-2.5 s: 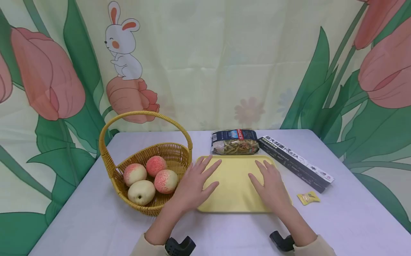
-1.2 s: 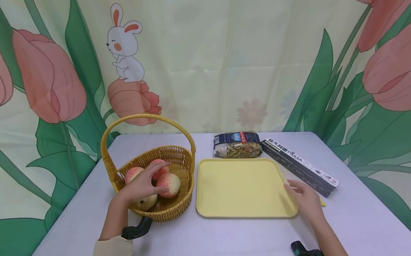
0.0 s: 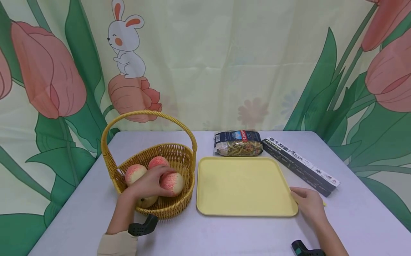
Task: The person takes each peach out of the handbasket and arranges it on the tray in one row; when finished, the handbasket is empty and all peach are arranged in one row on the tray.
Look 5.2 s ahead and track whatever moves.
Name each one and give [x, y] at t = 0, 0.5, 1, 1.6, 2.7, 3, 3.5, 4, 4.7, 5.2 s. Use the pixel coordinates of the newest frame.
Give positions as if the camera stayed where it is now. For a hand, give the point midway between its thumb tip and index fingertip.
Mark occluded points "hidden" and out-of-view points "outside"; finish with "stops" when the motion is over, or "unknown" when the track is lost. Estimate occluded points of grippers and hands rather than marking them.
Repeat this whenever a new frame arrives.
pink and cream peach: [171, 183] [173, 183] [174, 177] [195, 180] [217, 197] [219, 197] [222, 197] [228, 191] [251, 184] [257, 182]
left hand: [177, 183] [179, 184] [180, 177] [201, 182] [225, 199] [226, 197] [227, 198] [235, 192] [257, 184] [263, 182]

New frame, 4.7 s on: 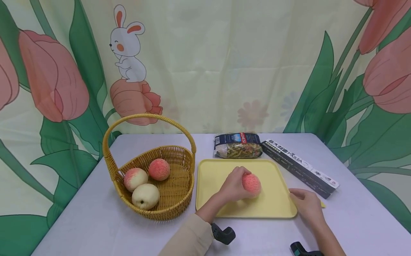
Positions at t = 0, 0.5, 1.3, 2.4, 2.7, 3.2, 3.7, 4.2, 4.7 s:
pink and cream peach: [250, 186] [256, 184] [271, 182] [278, 180] stops
left hand: [256, 186] [261, 184] [276, 181] [284, 178] [277, 171] [252, 158] [220, 160] [188, 155] [173, 144]

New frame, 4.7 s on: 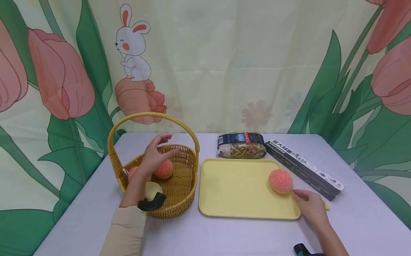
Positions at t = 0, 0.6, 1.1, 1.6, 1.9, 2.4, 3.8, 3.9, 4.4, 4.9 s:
pink peach: [163, 169] [163, 169] [164, 168] [163, 167] [164, 167] [165, 168] [197, 173] [201, 175] [219, 180] [234, 190]
left hand: [176, 143] [169, 155] [166, 161] [167, 164] [167, 167] [170, 167] [201, 175] [205, 177] [224, 182] [239, 192]

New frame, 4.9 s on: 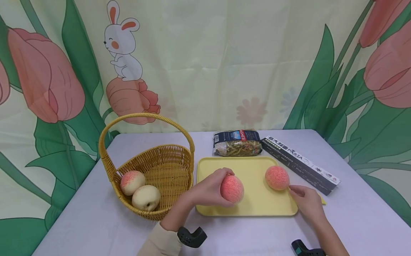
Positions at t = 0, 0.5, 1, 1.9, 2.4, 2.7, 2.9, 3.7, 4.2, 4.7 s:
pink peach: [231, 190] [234, 194] [234, 193] [235, 193] [245, 188] [249, 186] [252, 185] [256, 181] stops
left hand: [236, 191] [239, 195] [239, 194] [239, 192] [248, 186] [253, 185] [255, 184] [259, 179] [260, 176] [243, 168]

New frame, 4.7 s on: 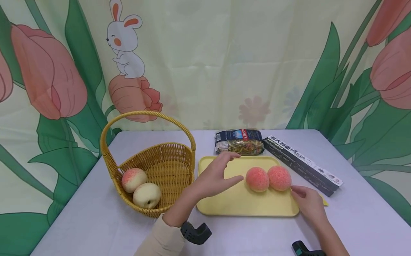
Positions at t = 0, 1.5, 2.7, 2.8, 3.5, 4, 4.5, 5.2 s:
pink and cream peach: [134, 180] [134, 180] [136, 179] [136, 179] [141, 176] [142, 171] [153, 168] [177, 174]
left hand: [244, 168] [142, 160] [140, 176] [141, 176] [147, 174] [147, 169] [157, 168] [180, 174]

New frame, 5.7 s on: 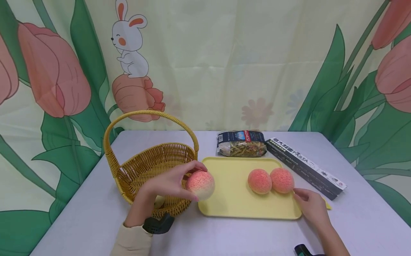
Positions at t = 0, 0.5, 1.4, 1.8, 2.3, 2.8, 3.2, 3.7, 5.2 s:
pink and cream peach: [200, 186] [219, 195] [222, 195] [226, 192] [229, 188] [233, 184] [235, 182] stops
left hand: [205, 186] [224, 197] [227, 198] [230, 195] [233, 190] [237, 186] [240, 183] [242, 182] [176, 182]

